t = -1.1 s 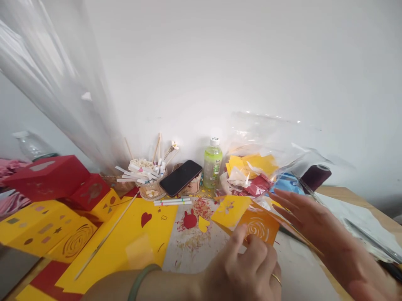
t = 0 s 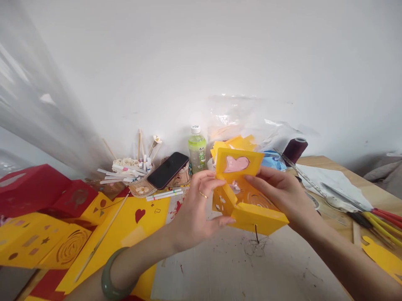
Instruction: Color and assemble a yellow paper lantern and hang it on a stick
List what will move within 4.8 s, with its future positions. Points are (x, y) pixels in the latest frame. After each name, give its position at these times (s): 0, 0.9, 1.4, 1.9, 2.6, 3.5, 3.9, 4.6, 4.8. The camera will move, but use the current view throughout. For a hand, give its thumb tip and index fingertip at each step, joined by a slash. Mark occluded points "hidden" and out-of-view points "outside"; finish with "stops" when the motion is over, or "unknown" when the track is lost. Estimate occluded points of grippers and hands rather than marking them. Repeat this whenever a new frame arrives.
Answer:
yellow paper lantern box: (246, 194) (227, 204) (231, 206) (234, 203) (236, 209) (233, 208) stops
left hand: (233, 217)/(227, 183) (217, 233)/(220, 205) (222, 236)/(226, 205) (229, 220)/(225, 207) (230, 220)/(224, 202) (233, 233)/(221, 201) (232, 229)/(228, 211) (232, 233)/(232, 216) (233, 233)/(232, 216)
right hand: (245, 176)/(236, 174) (253, 217)/(245, 213) (245, 226)/(240, 208) (254, 218)/(245, 212) (248, 215)/(239, 199) (255, 215)/(241, 212) (255, 216)/(240, 216) stops

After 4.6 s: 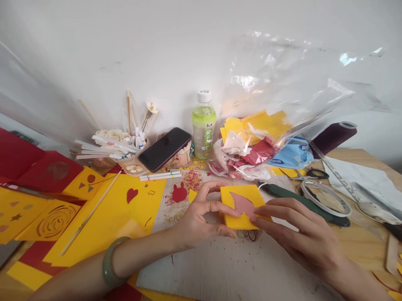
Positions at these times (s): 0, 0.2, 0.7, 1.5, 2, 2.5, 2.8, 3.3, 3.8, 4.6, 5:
yellow paper lantern box: (242, 208) (242, 208) (242, 208) (244, 208) (245, 207) (246, 207) (245, 208) (250, 206) (240, 205) (249, 216) (243, 216)
left hand: (240, 241)/(240, 217) (240, 240)/(240, 217) (240, 243)/(241, 220) (235, 231)/(238, 220) (236, 230)/(229, 185) (232, 228)/(227, 184) (234, 231)/(229, 188) (229, 220)/(219, 176) (234, 230)/(221, 172) (234, 231)/(214, 169) (221, 220)/(228, 193)
right hand: (270, 224)/(250, 220) (270, 224)/(250, 221) (269, 223)/(250, 219) (277, 223)/(266, 221) (271, 230)/(261, 201) (270, 234)/(265, 192) (266, 239)/(255, 193) (273, 225)/(275, 181) (264, 226)/(270, 203) (260, 243)/(266, 190) (258, 234)/(257, 190)

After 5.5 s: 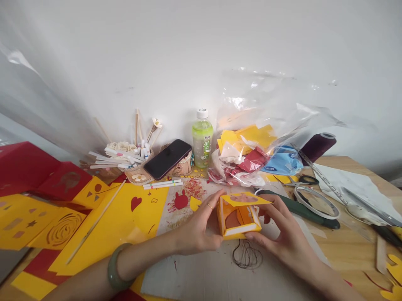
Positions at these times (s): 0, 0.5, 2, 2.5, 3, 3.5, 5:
yellow paper lantern box: (240, 216) (234, 211) (226, 208) (226, 206) (225, 207) (224, 207) (226, 213)
white tape backing strip: (242, 229) (236, 225) (219, 214) (221, 214) (219, 212) (217, 212) (196, 190)
left hand: (225, 243)/(226, 191) (233, 242)/(218, 197) (222, 224)/(229, 229) (223, 224)/(230, 226) (220, 226)/(229, 226) (220, 226)/(229, 226) (187, 181)/(189, 184)
right hand: (247, 227)/(246, 205) (249, 241)/(243, 226) (236, 228)/(231, 230) (236, 228)/(232, 234) (238, 231)/(234, 235) (236, 227)/(234, 234) (235, 229)/(233, 235)

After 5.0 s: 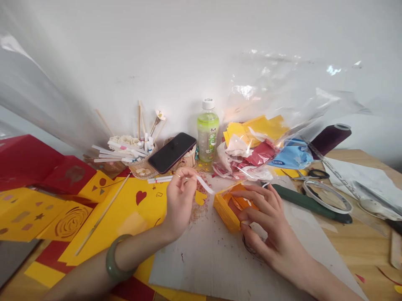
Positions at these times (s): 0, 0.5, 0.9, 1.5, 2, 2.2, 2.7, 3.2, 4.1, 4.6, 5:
yellow paper lantern box: (234, 207) (236, 207) (242, 206) (243, 206) (242, 204) (243, 199) stops
left hand: (194, 175)/(195, 178) (225, 39)/(251, 54) (254, 153)/(261, 156) (236, 228)/(238, 222) (239, 222)/(239, 223) (238, 222)/(238, 222) (235, 221)/(234, 219) (241, 222)/(235, 219) stops
right hand: (244, 224)/(242, 229) (247, 225)/(241, 230) (254, 227)/(242, 223) (253, 223)/(249, 226) (252, 220)/(247, 217) (255, 225)/(246, 224) (248, 226)/(244, 224) (248, 224)/(242, 225) (249, 225)/(245, 227) (253, 227)/(247, 232) (252, 226)/(245, 231)

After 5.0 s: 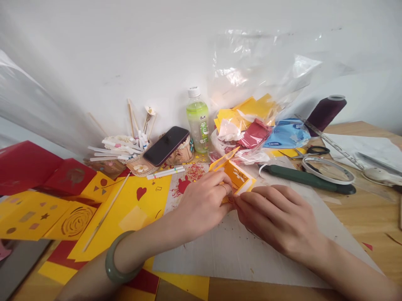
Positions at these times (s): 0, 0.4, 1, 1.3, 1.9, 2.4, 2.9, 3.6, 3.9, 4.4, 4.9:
yellow paper lantern box: (236, 176) (235, 175) (235, 180) (236, 183) (229, 191) (222, 187) (222, 180) (225, 178) stops
white tape backing strip: (245, 186) (245, 186) (252, 184) (298, 142) hidden hidden hidden hidden hidden hidden hidden
left hand: (237, 201)/(232, 199) (237, 201)/(232, 199) (233, 201)/(228, 202) (230, 200)/(225, 203) (229, 203)/(219, 205) (213, 192)/(220, 192) (227, 199)/(230, 190) (230, 199)/(225, 200) (229, 199)/(226, 198) (229, 198)/(227, 200) (226, 198)/(227, 199)
right hand: (246, 200)/(241, 208) (242, 200)/(237, 201) (260, 178)/(257, 181) (311, 143)/(309, 148) (291, 5)/(284, 11) (285, 39)/(274, 47) (240, 193)/(232, 192) (233, 200)/(227, 200) (232, 199)/(228, 201) (231, 198)/(228, 199) (234, 195)/(226, 198)

